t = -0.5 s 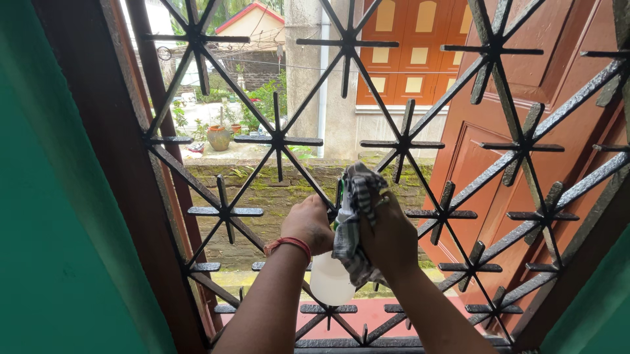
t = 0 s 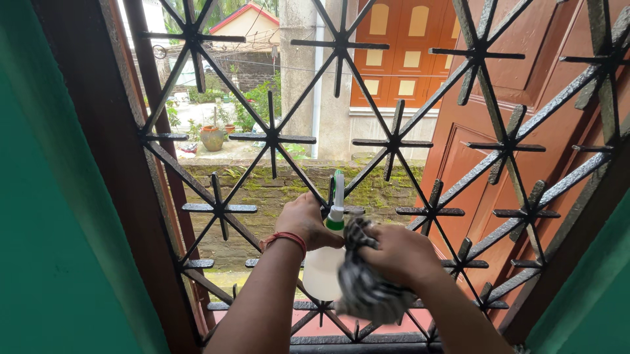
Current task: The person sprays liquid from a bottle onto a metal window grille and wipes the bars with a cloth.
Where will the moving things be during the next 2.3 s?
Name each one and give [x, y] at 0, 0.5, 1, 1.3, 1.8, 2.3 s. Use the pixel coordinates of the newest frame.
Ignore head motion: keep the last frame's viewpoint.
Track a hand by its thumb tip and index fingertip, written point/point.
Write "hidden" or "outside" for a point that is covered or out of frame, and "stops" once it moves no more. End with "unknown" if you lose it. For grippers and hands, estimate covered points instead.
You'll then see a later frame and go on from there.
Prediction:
striped grey cloth: [368, 275] [345, 226] [351, 237] [354, 248] [373, 246] [365, 163]
white spray bottle with green collar: [328, 251] [322, 264] [323, 259] [324, 252] stops
left hand: [339, 245]/[311, 207] [329, 228]/[318, 207] [338, 232]/[310, 208] [334, 246]/[314, 219] [342, 248]/[317, 208] [340, 247]/[312, 208]
right hand: [365, 245]/[373, 241] [360, 176]/[350, 185] [345, 190]/[350, 214] [354, 231]/[353, 222] [369, 224]/[370, 207] [342, 184]/[368, 153]

